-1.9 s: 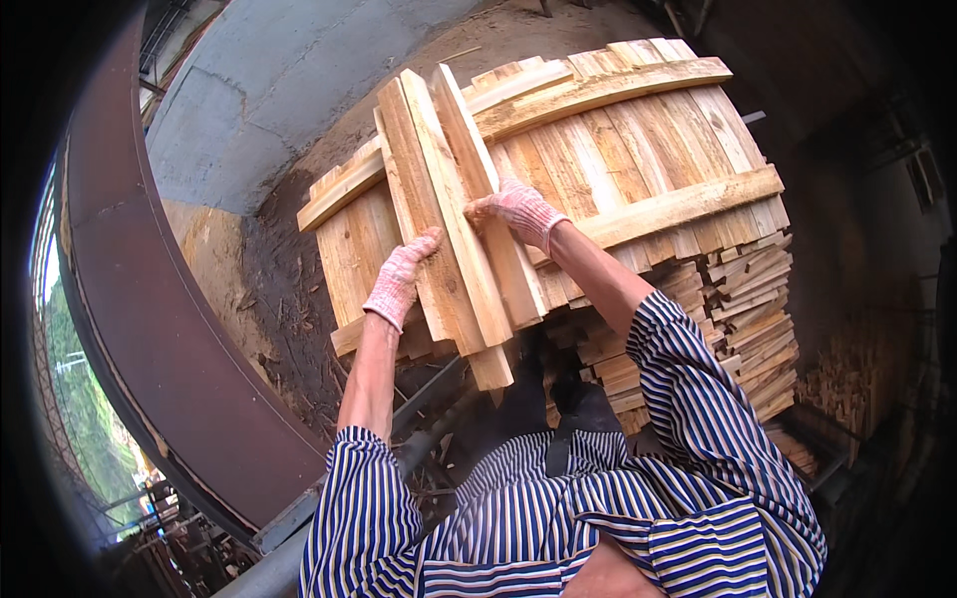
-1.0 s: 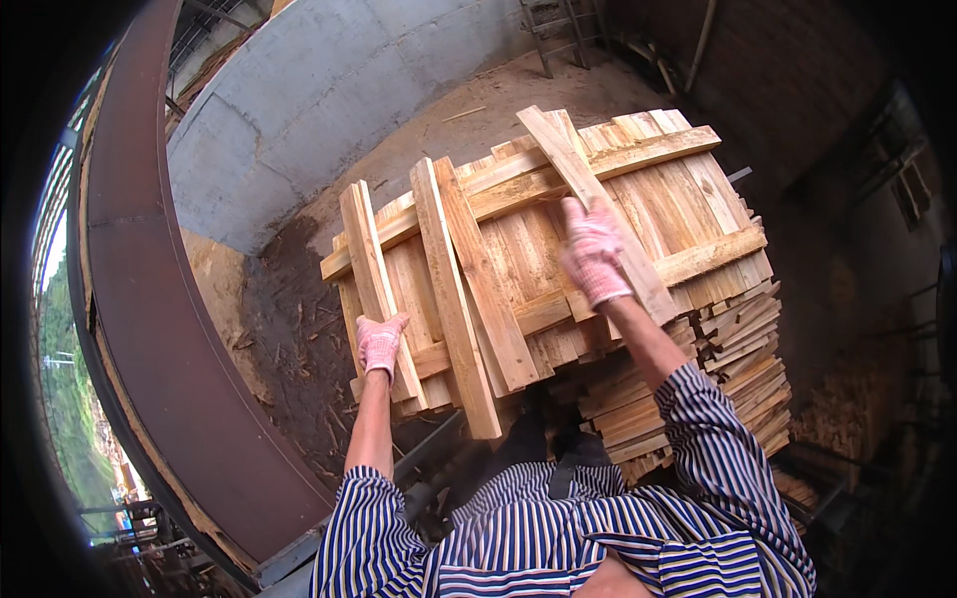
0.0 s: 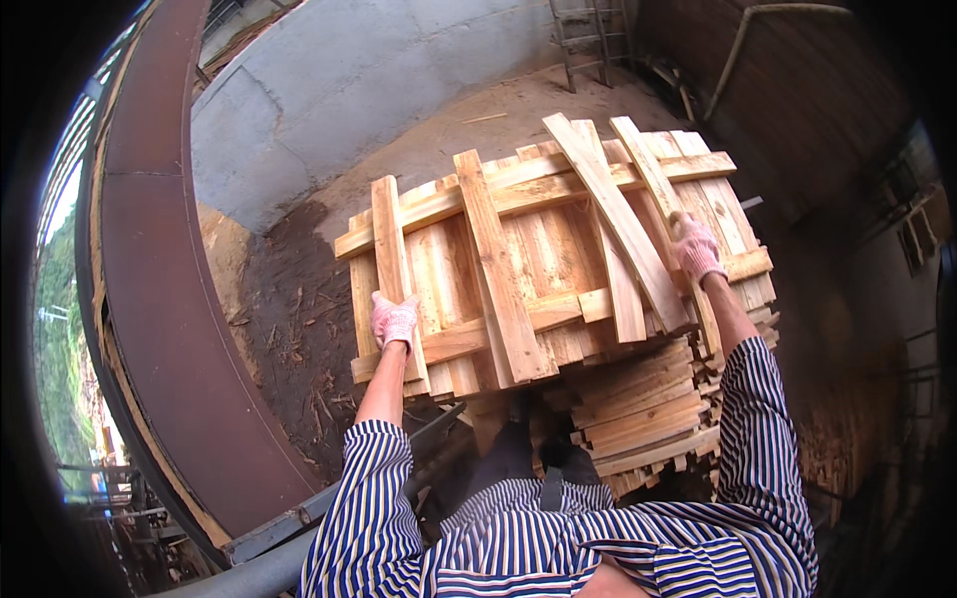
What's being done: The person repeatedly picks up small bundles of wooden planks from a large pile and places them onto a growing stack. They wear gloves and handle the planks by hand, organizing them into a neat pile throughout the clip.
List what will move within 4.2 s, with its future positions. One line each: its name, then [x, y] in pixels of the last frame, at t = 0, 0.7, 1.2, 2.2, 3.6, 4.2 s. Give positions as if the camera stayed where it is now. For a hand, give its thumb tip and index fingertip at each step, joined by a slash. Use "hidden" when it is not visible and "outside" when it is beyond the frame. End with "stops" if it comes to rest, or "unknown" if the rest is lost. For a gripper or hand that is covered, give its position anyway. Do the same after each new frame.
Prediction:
tan wooden plank: [396, 284] [378, 290] [384, 288] [345, 308] hidden hidden
brown wooden plank: [496, 266] [496, 266] [496, 266] [403, 298] hidden hidden
pale wooden plank: [621, 217] [609, 222] [484, 263] [412, 293] hidden hidden
left hand: [416, 298]/[376, 295] [396, 310]/[354, 309] [389, 294]/[374, 295] [369, 315]/[354, 296] [552, 433]/[541, 435] [583, 383]/[579, 402]
right hand: [672, 234]/[671, 211] [595, 231]/[611, 202] [478, 275]/[481, 247] [402, 297]/[426, 270] [593, 461]/[592, 466] [603, 394]/[623, 419]

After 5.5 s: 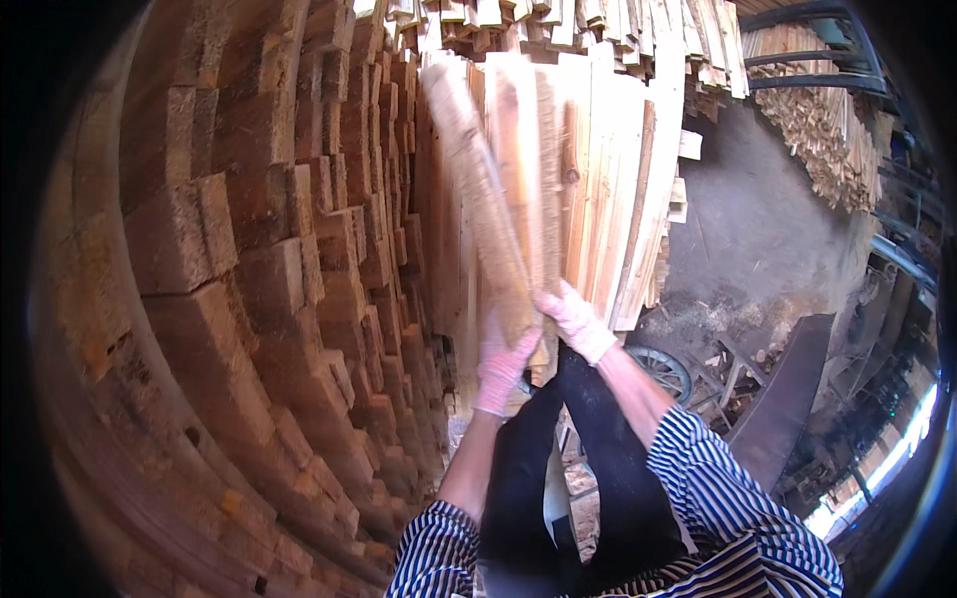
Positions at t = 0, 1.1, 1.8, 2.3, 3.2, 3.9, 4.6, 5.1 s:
bundle of brown planks: [505, 209] [641, 392] hidden outside [173, 585] outside outside outside
left hand: [532, 329]/[493, 303] [640, 425]/[611, 391] unknown
right hand: [528, 294]/[524, 273] [637, 357]/[603, 362] unknown

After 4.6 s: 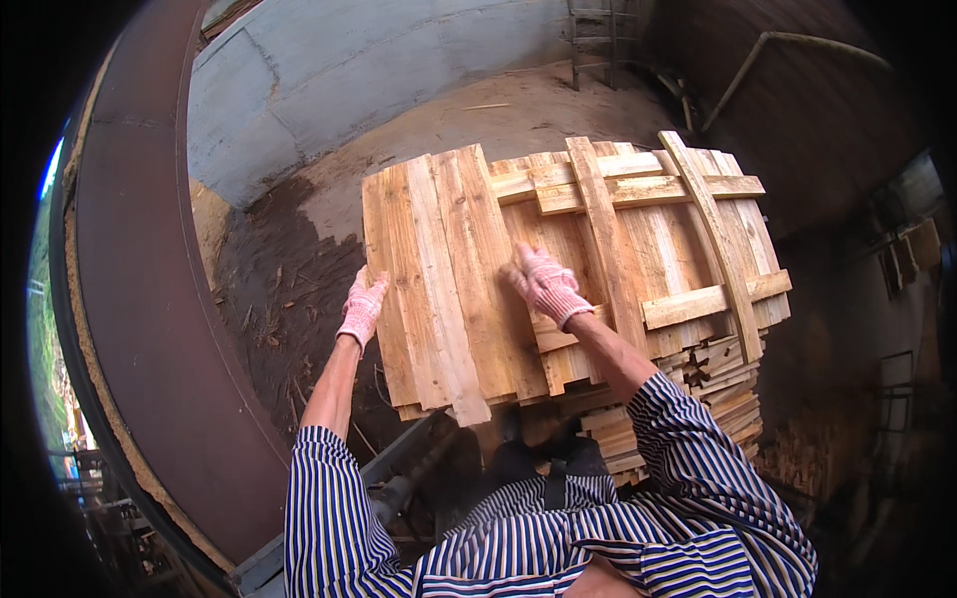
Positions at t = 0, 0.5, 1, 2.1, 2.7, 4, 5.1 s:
thick bundle of pale planks: [633, 424] [633, 424] [633, 424] [613, 418] [613, 424] [604, 448] [657, 240]
left hand: [386, 274]/[372, 262] [386, 271]/[373, 249] [354, 428]/[356, 414] [606, 421]/[598, 407] [616, 414]/[608, 417] [652, 434]/[644, 439] [663, 239]/[644, 225]
right hand: [504, 272]/[521, 246] [506, 249]/[525, 225] [549, 431]/[552, 428] [623, 429]/[625, 452] [624, 428]/[629, 446] [655, 453]/[642, 447] [691, 229]/[712, 216]

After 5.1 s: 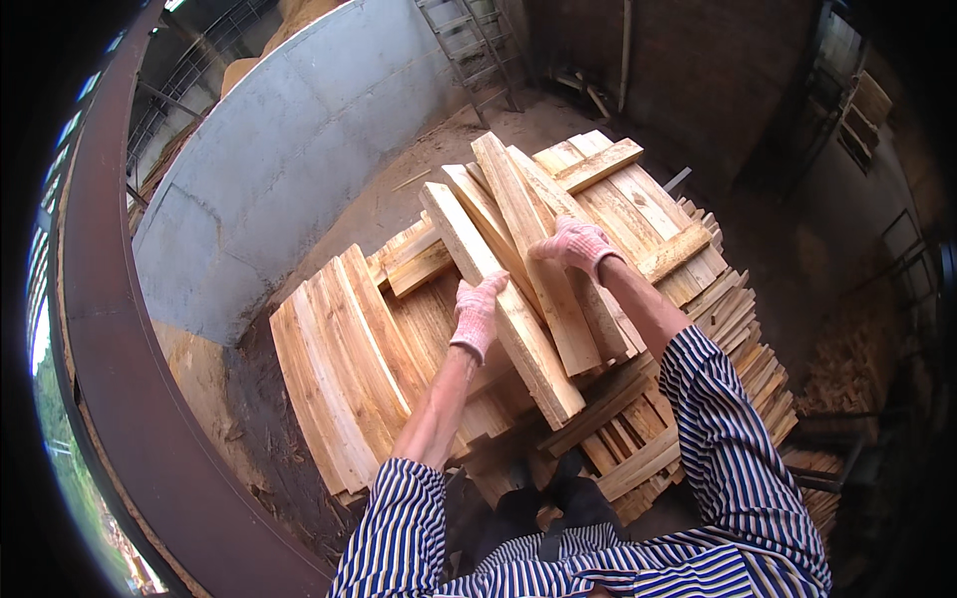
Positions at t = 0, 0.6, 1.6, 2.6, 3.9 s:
thick bundle of pale planks: [535, 269] [524, 272] [505, 280] [515, 271] [522, 272]
left hand: [508, 276]/[490, 270] [336, 365]/[354, 360] [292, 389]/[299, 398] [284, 389]/[292, 395] [303, 390]/[309, 397]
right hand: [529, 252]/[562, 220] [457, 293]/[466, 254] [401, 353]/[400, 319] [538, 232]/[550, 198] [495, 278]/[513, 246]

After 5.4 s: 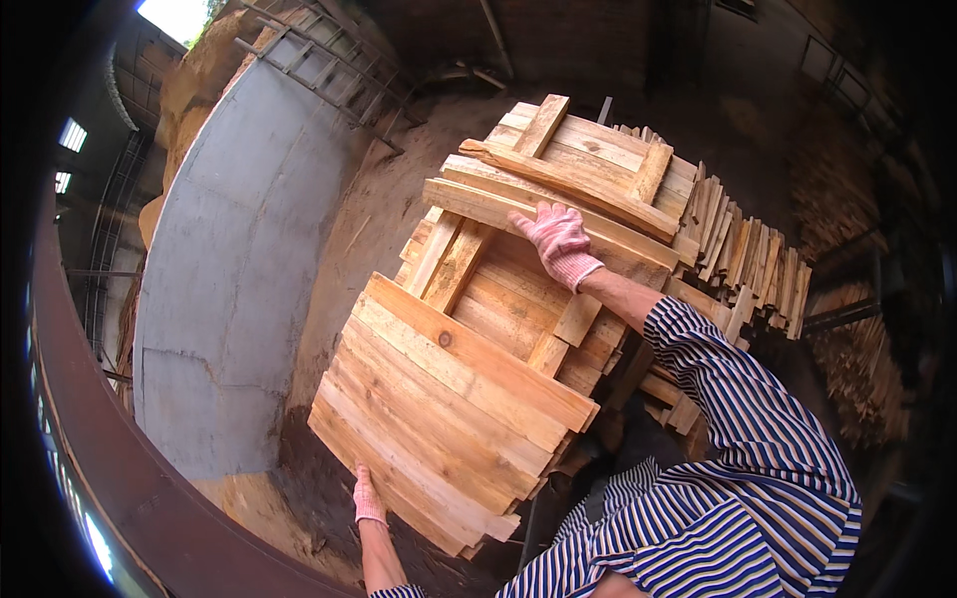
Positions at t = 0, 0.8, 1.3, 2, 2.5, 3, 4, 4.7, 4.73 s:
thick bundle of pale planks: [546, 232] [556, 222] [555, 184] [518, 291] [515, 289] [512, 295] [507, 323] stops
left hand: [359, 461]/[367, 457] [360, 457]/[371, 459] [419, 382]/[368, 371] [509, 324]/[446, 277] [504, 324]/[442, 273] [498, 323]/[440, 273] [503, 305]/[488, 270] [649, 398]/[628, 348] [662, 416]/[646, 377]
right hand: [532, 229]/[518, 215] [515, 216]/[530, 207] [552, 183]/[537, 157] [484, 268]/[489, 253] [483, 267]/[487, 235] [527, 276]/[532, 248] [388, 362]/[363, 342] [664, 424]/[664, 424] [664, 421]/[664, 421]

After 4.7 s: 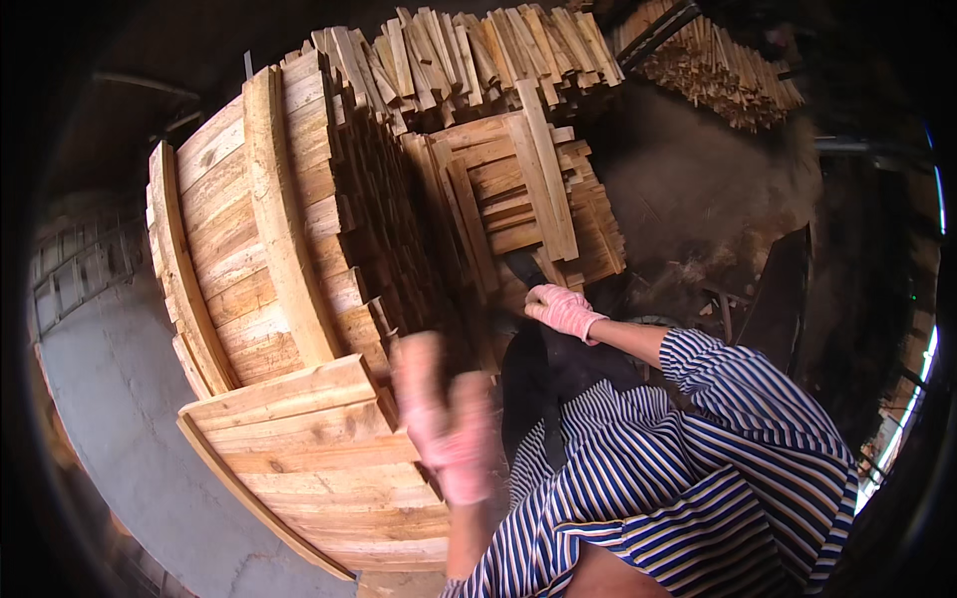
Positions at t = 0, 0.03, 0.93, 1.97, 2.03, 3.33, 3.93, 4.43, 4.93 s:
bundle of yellowish planks: [467, 217] [467, 217] [467, 217] [492, 208] [495, 212] [466, 187] [506, 214] [521, 230] [384, 155]
left hand: [449, 380]/[378, 355] [493, 362]/[439, 337] [507, 298]/[496, 297] [529, 259]/[512, 261] [529, 257]/[512, 260] [472, 219]/[463, 223] [502, 255]/[491, 277] [515, 250]/[515, 257] [428, 202]/[380, 190]
right hand: [528, 310]/[531, 304] [528, 303]/[531, 297] [482, 251]/[494, 250] [498, 238]/[499, 249] [493, 233]/[495, 243] [483, 193]/[479, 197] [527, 246]/[525, 254] [523, 236]/[515, 246] [474, 173]/[439, 150]

